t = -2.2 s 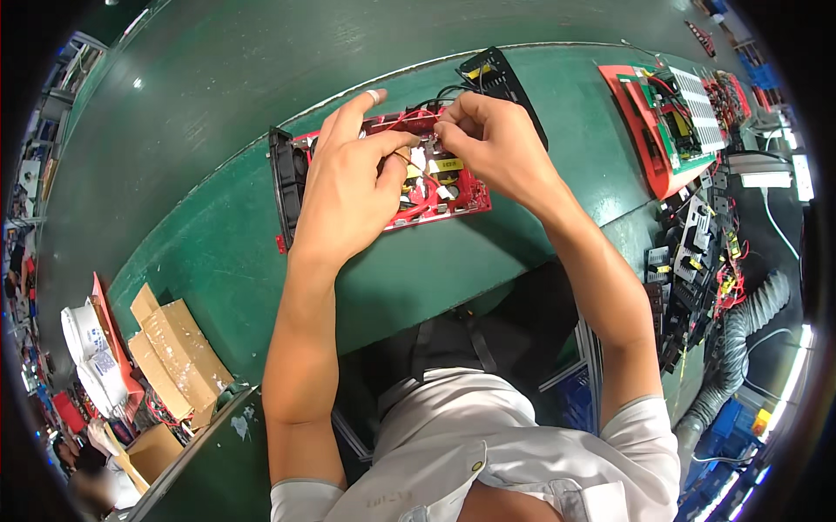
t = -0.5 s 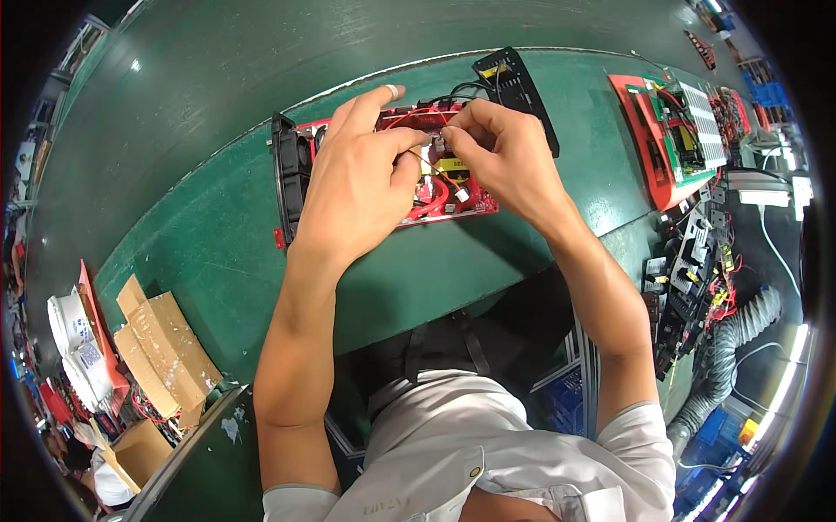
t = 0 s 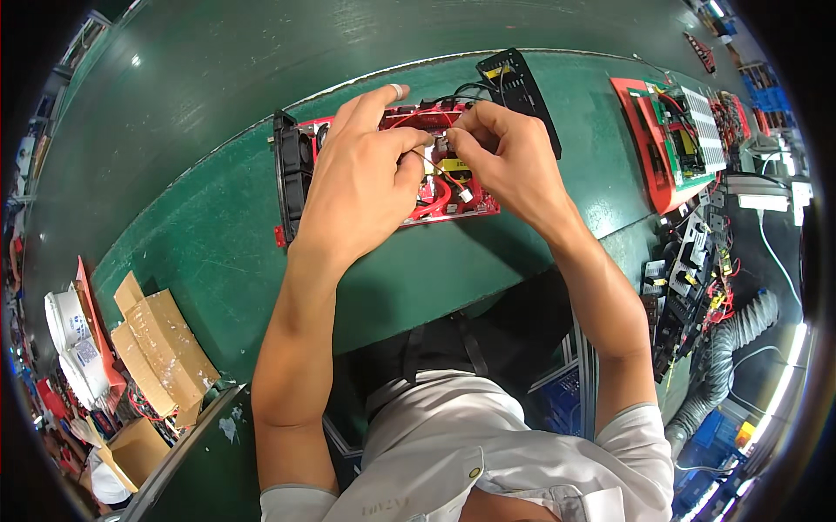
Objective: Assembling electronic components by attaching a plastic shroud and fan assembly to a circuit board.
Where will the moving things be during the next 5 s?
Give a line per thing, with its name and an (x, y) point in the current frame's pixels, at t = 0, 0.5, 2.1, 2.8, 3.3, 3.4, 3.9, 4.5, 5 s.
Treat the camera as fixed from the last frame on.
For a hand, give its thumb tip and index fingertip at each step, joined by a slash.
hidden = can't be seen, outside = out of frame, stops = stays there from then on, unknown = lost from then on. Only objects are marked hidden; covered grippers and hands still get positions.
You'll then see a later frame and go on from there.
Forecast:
right hand: (454, 131)/(462, 136) (456, 130)/(464, 136) (458, 127)/(464, 133) (455, 129)/(461, 133) (456, 130)/(462, 131) (457, 130)/(462, 131) (457, 130)/(463, 132) (451, 125)/(461, 130) (436, 129)/(438, 132)

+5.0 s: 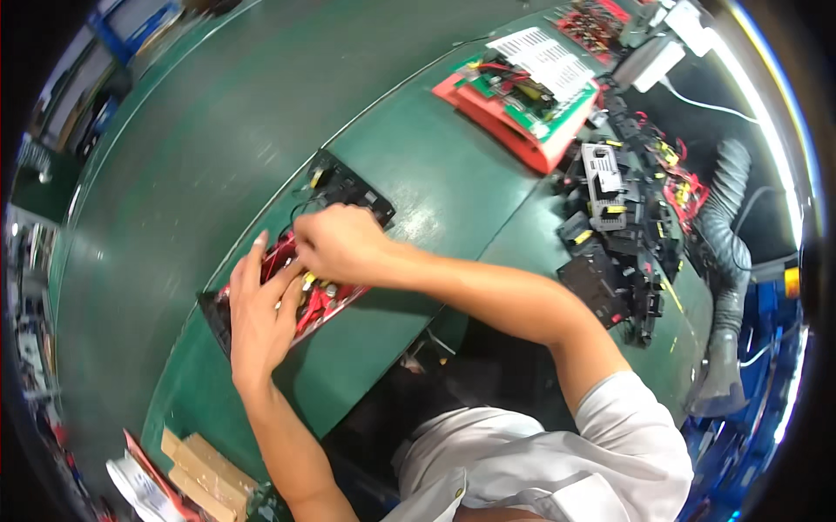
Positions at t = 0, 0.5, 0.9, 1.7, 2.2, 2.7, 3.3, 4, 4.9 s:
left hand: (294, 282)/(295, 261) (296, 274)/(298, 257) (290, 274)/(289, 259) (280, 276)/(269, 242) (297, 277)/(276, 240) (292, 282)/(275, 238) (303, 282)/(273, 235) (299, 278)/(271, 234) (319, 291)/(291, 285)
right hand: (305, 245)/(312, 244) (307, 242)/(313, 241) (297, 258)/(307, 247) (293, 233)/(296, 238) (288, 236)/(293, 242) (299, 255)/(299, 261) (288, 243)/(298, 247) (297, 247)/(301, 246) (314, 247)/(316, 235)

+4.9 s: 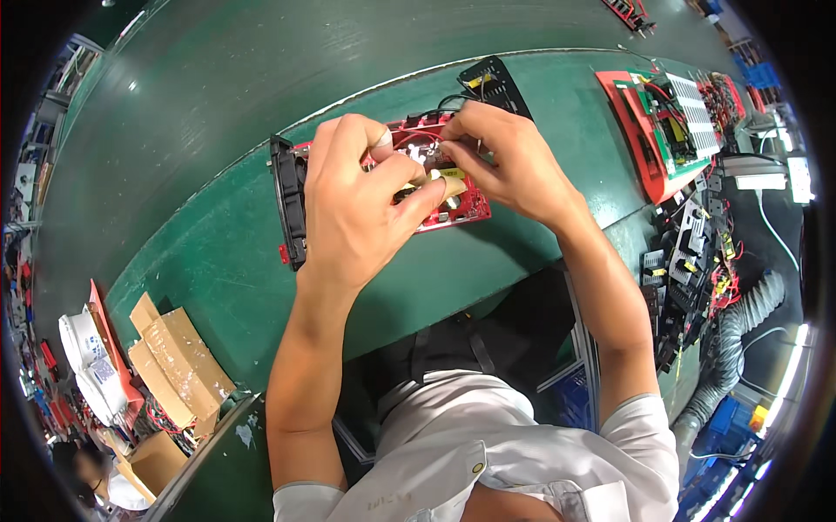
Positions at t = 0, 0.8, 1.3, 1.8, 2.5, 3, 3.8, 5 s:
red circuit board assembly with black end panels: (395, 180) (390, 177) (390, 179) (393, 177) (448, 218) (420, 192) (341, 92) (154, 142)
left hand: (438, 195)/(415, 174) (452, 227)/(407, 157) (448, 224)/(410, 154) (446, 211)/(424, 159) (409, 165)/(391, 126) (307, 186)/(272, 130) (243, 104)/(234, 69) (309, 92)/(316, 62)
right hand: (448, 147)/(456, 136) (452, 155)/(454, 144) (451, 158)/(450, 145) (443, 151)/(449, 142) (537, 169)/(536, 147) (558, 182)/(557, 168) (554, 177)/(550, 168) (660, 219)/(680, 197)

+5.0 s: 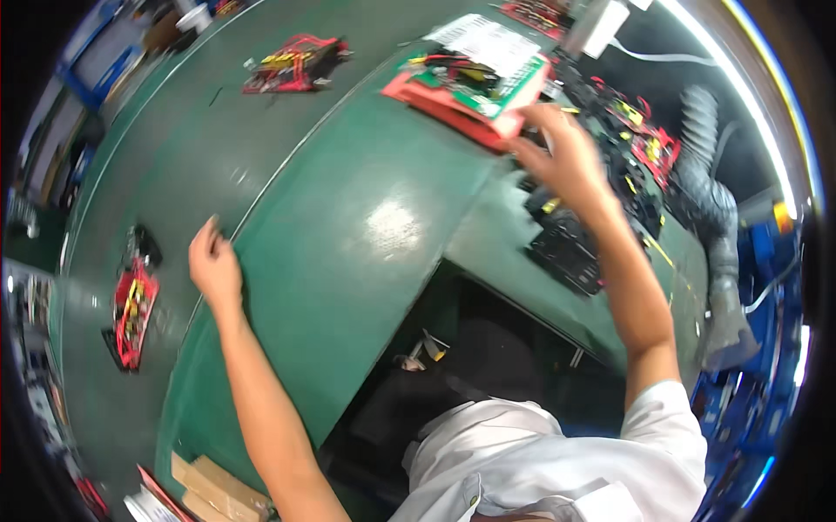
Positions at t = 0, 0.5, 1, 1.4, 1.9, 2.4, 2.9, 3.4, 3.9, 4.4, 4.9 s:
red circuit board with fan and loose wires: (295, 67) (295, 67) (295, 67) (295, 67) (266, 101) (313, 149) (331, 253) (324, 257) (299, 263) stops
black plastic end panel with vents: (572, 144) (567, 129) (440, 160) (429, 143) (420, 137) (441, 138) (435, 142) (434, 140) (440, 143) (404, 180) (402, 245)
left hand: (216, 243)/(210, 220) (238, 219)/(240, 204) (243, 214)/(246, 201) (283, 165)/(263, 146) (286, 113)/(271, 95) (251, 204)/(261, 184) (258, 298)/(276, 276) (270, 276)/(255, 220) (240, 265)/(225, 230) (377, 222)/(365, 195) (361, 225)/(365, 201)
right hand: (508, 154)/(513, 122) (569, 141)/(586, 114) (436, 146)/(434, 131) (417, 163)/(440, 116) (404, 170)/(428, 124) (419, 143)/(443, 111) (417, 144)/(437, 113) (414, 144)/(433, 111) (454, 114)/(430, 110) (446, 165)/(425, 143) (464, 239)/(423, 239)

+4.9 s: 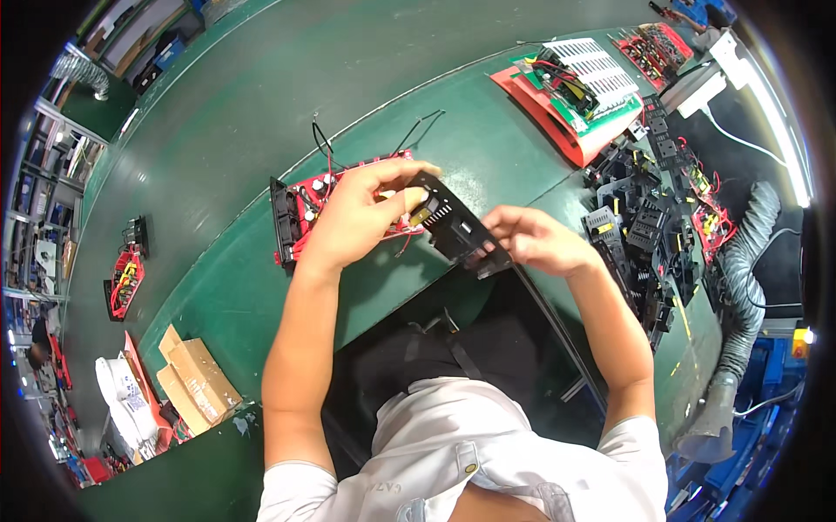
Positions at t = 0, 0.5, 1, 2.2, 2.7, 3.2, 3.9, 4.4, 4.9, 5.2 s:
black plastic end panel with vents: (457, 224) (493, 146) (473, 124) (470, 117) (463, 119) (462, 119) (460, 123) (459, 122) (450, 119) (448, 123)
left hand: (423, 193)/(432, 173) (526, 261)/(554, 231) (413, 359)/(452, 331) (410, 132)/(428, 112) (387, 128)/(401, 114) (385, 126)/(398, 109) (405, 132)/(411, 119) (407, 127)/(408, 120) (411, 125)/(415, 116) (412, 124)/(415, 116)
right hand: (515, 239)/(476, 226) (504, 163)/(493, 150) (472, 125)/(462, 122) (463, 123)/(457, 108) (457, 128)/(450, 111) (458, 129)/(451, 114) (454, 135)/(449, 116) (450, 135)/(447, 115) (455, 126)/(440, 110) (447, 130)/(441, 107)

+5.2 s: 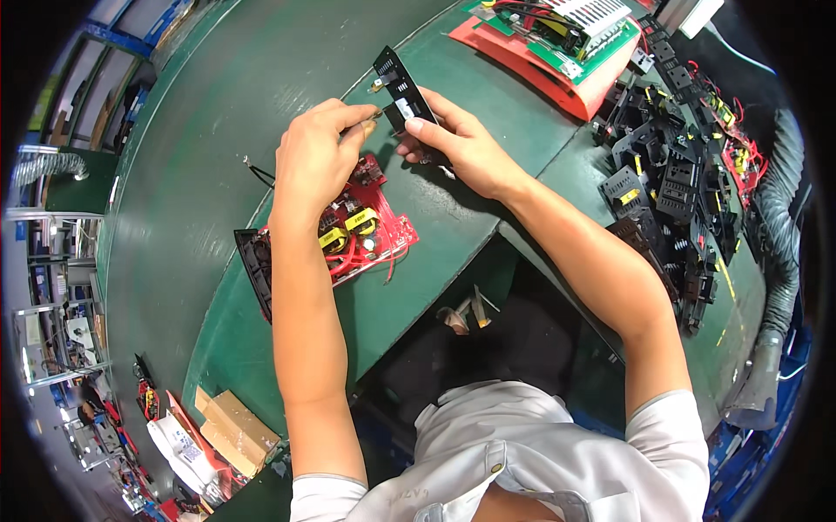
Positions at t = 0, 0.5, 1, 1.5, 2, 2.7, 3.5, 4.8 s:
black plastic end panel with vents: (409, 108) (408, 108) (397, 114) (395, 118) (388, 126) (386, 133) (409, 119) (399, 117)
left hand: (366, 124)/(369, 111) (367, 124)/(369, 115) (357, 137)/(354, 123) (315, 93)/(315, 81) (337, 124)/(343, 118) (344, 125)/(352, 124) (263, 132)/(252, 106) (263, 180)/(244, 156)
right hand: (408, 120)/(397, 90) (405, 123)/(393, 92) (396, 134)/(390, 93) (395, 147)/(394, 95) (396, 144)/(379, 109) (389, 149)/(377, 109) (408, 120)/(392, 119) (400, 123)/(386, 124)

